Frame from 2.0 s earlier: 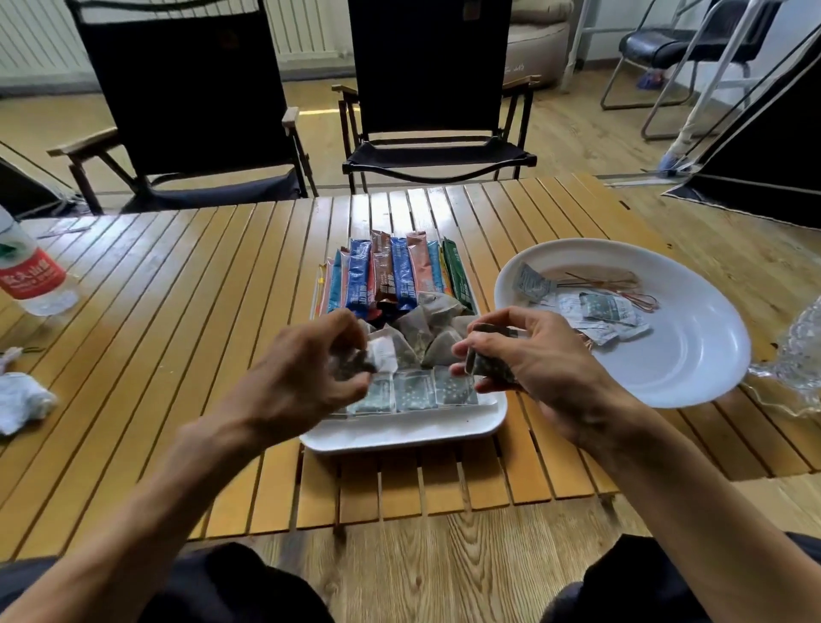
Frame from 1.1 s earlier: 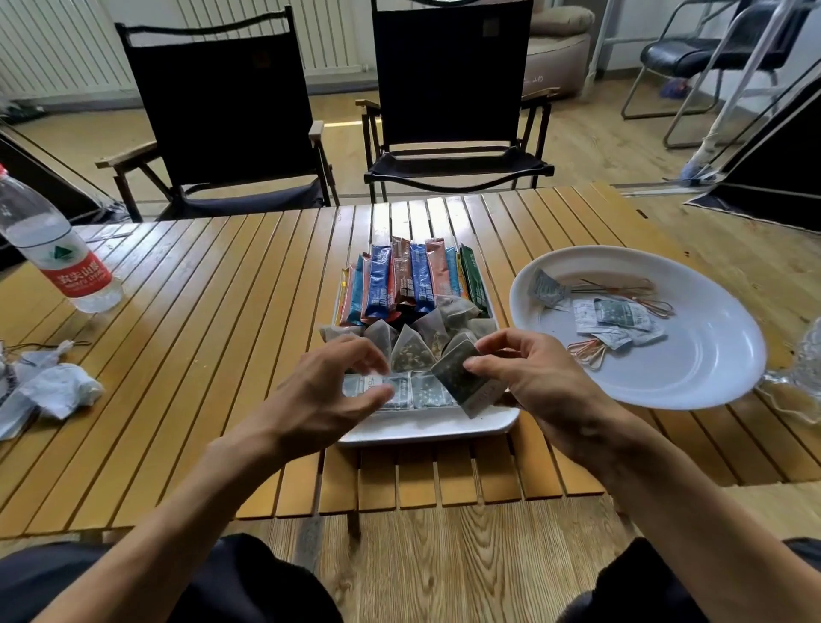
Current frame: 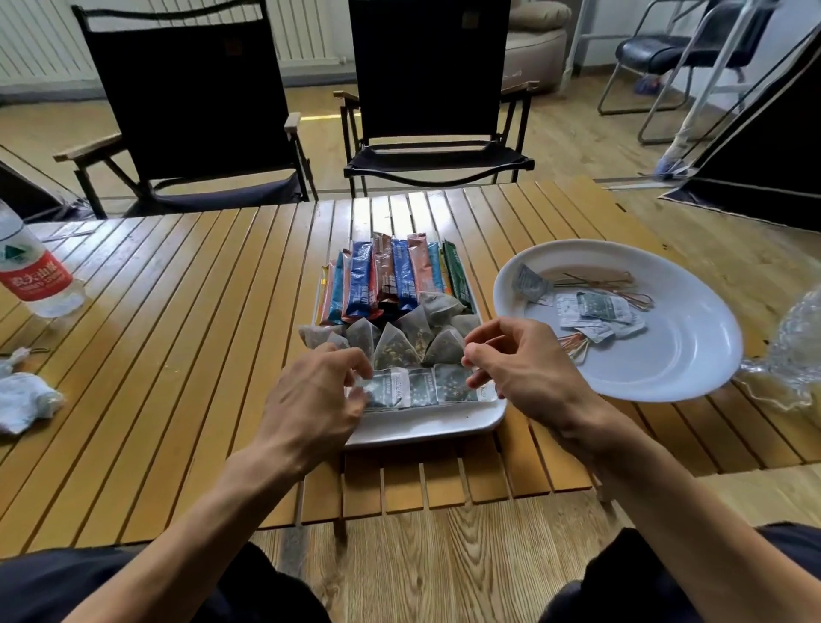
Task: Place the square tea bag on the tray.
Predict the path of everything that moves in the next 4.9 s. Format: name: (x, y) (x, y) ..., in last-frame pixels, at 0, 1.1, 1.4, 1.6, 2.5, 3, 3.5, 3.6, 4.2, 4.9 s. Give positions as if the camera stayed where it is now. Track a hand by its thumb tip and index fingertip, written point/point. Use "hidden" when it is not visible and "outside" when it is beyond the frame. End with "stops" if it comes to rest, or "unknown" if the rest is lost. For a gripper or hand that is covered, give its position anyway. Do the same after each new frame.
green square tea bag: (600, 306) (610, 321) (647, 289) (654, 299) (661, 308) (524, 288) (524, 287) (521, 288) (511, 294) (501, 296)
grey square tea bag: (530, 285) (558, 301) (564, 305) (596, 271) (600, 291) (489, 320) (432, 377) stops
bunch of white square tea bags: (594, 320) (594, 320) (594, 320) (594, 320) (546, 323) (514, 326) (512, 321) (511, 322) (498, 332) (498, 347)
left hand: (373, 387)/(374, 372) (561, 320)/(549, 301) (546, 313)/(547, 305) (577, 267)/(573, 260) (587, 298)/(589, 284) (483, 331)/(487, 320) (407, 395)/(416, 380) (415, 407)/(419, 390) (426, 401)/(429, 356) (436, 335)/(435, 333)
right hand: (466, 347)/(464, 343) (617, 336)/(635, 330) (650, 303)/(653, 296) (664, 308)/(670, 302) (664, 307)/(666, 295) (519, 317)/(509, 305) (514, 314)/(509, 305) (513, 314)/(506, 304) (499, 320)/(497, 310) (493, 321)/(489, 312)

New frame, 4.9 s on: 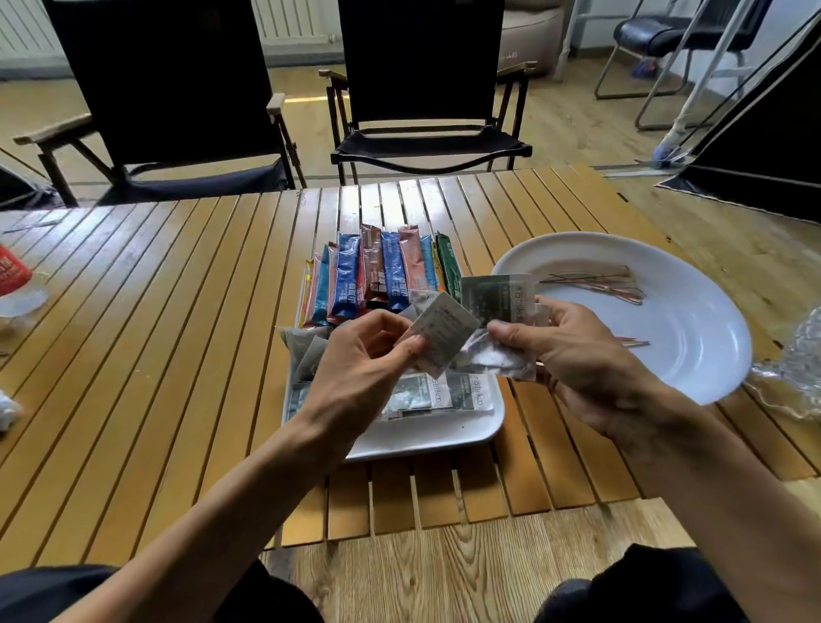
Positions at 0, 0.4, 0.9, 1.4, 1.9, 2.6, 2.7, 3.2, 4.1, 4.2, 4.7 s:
green square tea bag: (498, 299) (505, 298) (529, 278) (529, 279) (529, 280) (504, 320) (498, 323) (482, 336) (467, 351) (465, 352) (458, 364)
bunch of white square tea bags: (494, 353) (498, 348) (517, 329) (519, 330) (516, 334) (493, 361) (486, 364) (465, 375) hidden hidden hidden
square tea bag in clear wrapper: (439, 333) (420, 348) (455, 378) (457, 387) (458, 388) (458, 388) (458, 388) hidden hidden hidden hidden
square tea bag in clear wrapper: hidden hidden hidden hidden hidden (332, 381) (323, 395) (330, 396) (337, 407) (337, 407) hidden
square tea bag in clear wrapper: hidden hidden hidden hidden hidden hidden hidden hidden (363, 366) (359, 376) (368, 394)
left hand: (426, 343)/(425, 340) (404, 325)/(410, 327) (456, 378)/(467, 320) (473, 412)/(468, 369) (473, 356)/(472, 350) (323, 364)/(322, 364) (317, 376)/(315, 376) (348, 423)/(352, 397) (351, 357)/(364, 356) (347, 358)/(361, 363) (383, 417)/(381, 371)
right hand: (489, 327)/(484, 316) (498, 325)/(495, 315) (518, 303)/(513, 290) (522, 303)/(517, 292) (519, 304)/(519, 293) (483, 335)/(482, 326) (477, 338)/(478, 330) (467, 347)/(465, 339) (458, 354)/(455, 346) stops

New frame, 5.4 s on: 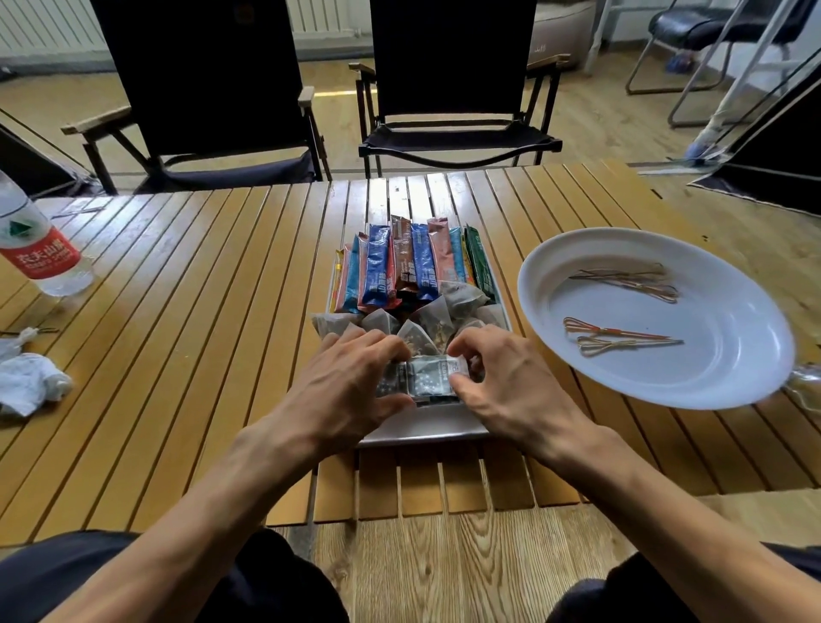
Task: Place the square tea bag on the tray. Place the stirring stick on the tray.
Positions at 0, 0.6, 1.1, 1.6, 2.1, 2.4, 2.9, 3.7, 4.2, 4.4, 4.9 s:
bunch of looped stirring sticks: (625, 280) (625, 280) (639, 278) (628, 248) (540, 272) (488, 329) (453, 382) (462, 426) stops
bunch of looped stirring sticks: (618, 338) (638, 330) (650, 325) (662, 318) (584, 245) (526, 273) (590, 263) (511, 297) (546, 295) (560, 297) (515, 319)
single looped stirring stick: hidden hidden hidden hidden hidden hidden hidden (464, 356) (462, 354) (457, 415) (468, 418)
left hand: (416, 402)/(414, 353) (494, 368)/(504, 350) (586, 266)/(593, 259) (581, 257)/(575, 263) (488, 306)/(482, 306) (465, 358)/(468, 355) (405, 407)/(414, 400) (459, 380)/(463, 375) (419, 380)/(428, 373) (422, 418)/(424, 416) (435, 384)/(434, 377)
right hand: (446, 368)/(444, 343) (565, 337)/(541, 325) (677, 337)/(672, 336) (687, 335)/(679, 330) (557, 259)/(523, 294) (475, 293)/(464, 308) (561, 273)/(528, 299) (481, 313)/(452, 344) (514, 325)/(505, 350) (534, 323)/(532, 343) (505, 330)/(487, 355)

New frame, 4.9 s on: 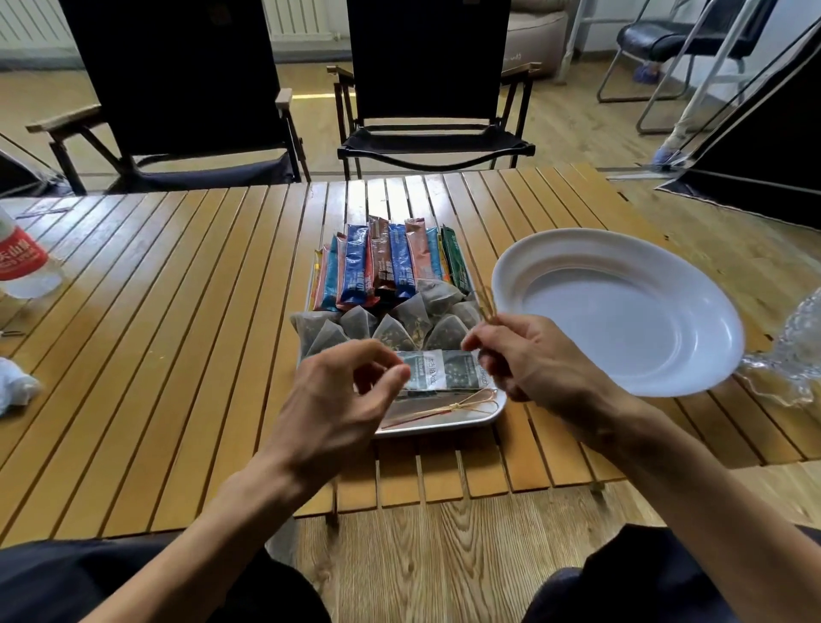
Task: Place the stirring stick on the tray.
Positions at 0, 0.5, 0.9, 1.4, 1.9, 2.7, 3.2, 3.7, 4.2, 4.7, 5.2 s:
white rectangular tray of tea packets: (396, 330) (396, 330) (396, 330) (396, 330) (396, 330) (396, 330) (396, 330) (370, 241) stops
clear patterned glass goblet: (794, 351) (794, 351) (794, 351) (794, 351) (794, 351) (794, 351) (794, 351) (794, 351) (794, 351) (801, 329) (555, 156)
bunch of looped stirring sticks: (486, 312) (422, 350) (407, 393) (399, 418) (365, 403) (386, 424) (386, 424) hidden hidden hidden hidden
left hand: (411, 376)/(409, 369) (361, 338)/(362, 346) (349, 391)/(344, 380) (354, 415)/(357, 414) (325, 362)/(330, 360) (356, 419)/(358, 415) (319, 402)/(311, 403) (306, 291)/(302, 293) (408, 273)/(404, 271) (501, 294)/(497, 284) (421, 269)/(422, 271)
right hand: (478, 323)/(461, 348) (437, 359)/(423, 379) (410, 396)/(405, 399) (447, 343)/(446, 351) (372, 398)/(366, 394) (447, 359)/(438, 354) (497, 389)/(503, 403) (446, 276)/(443, 283) (537, 241)/(540, 240) (809, 323)/outside (543, 131)/(585, 66)

